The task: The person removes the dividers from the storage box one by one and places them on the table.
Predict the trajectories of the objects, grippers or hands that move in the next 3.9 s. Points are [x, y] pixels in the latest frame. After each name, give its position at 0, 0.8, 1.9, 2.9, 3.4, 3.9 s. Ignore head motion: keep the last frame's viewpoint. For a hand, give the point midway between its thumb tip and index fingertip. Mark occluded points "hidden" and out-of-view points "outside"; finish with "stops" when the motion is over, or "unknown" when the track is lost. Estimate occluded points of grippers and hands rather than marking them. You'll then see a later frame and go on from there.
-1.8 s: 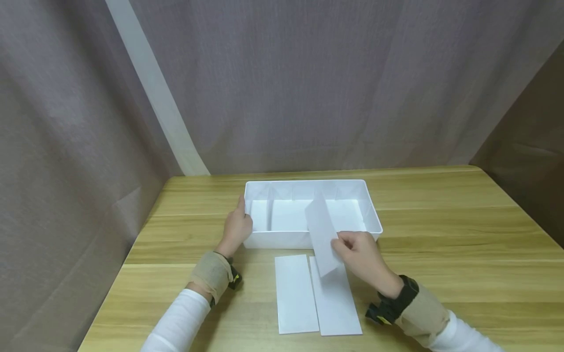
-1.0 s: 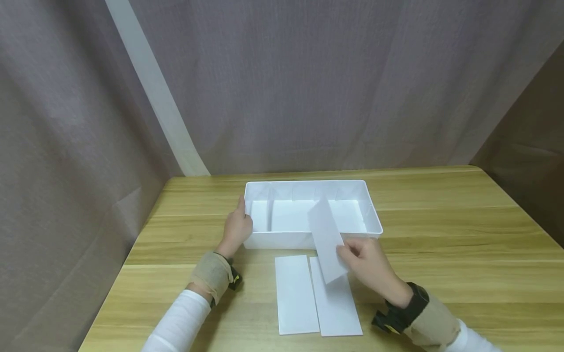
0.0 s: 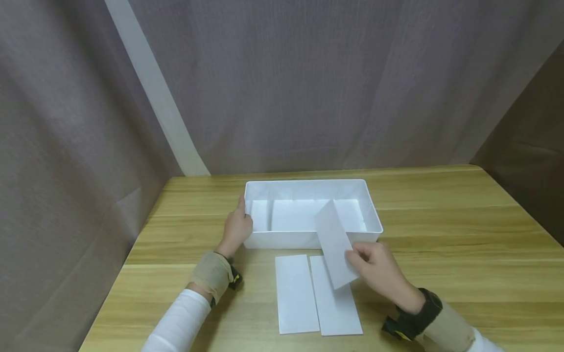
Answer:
white rectangular plastic divider: [336, 244] [347, 247] [355, 248] [363, 252] [367, 257] [372, 262]
right hand: [362, 258] [372, 261] [379, 264] [382, 266] [390, 273] [402, 280]

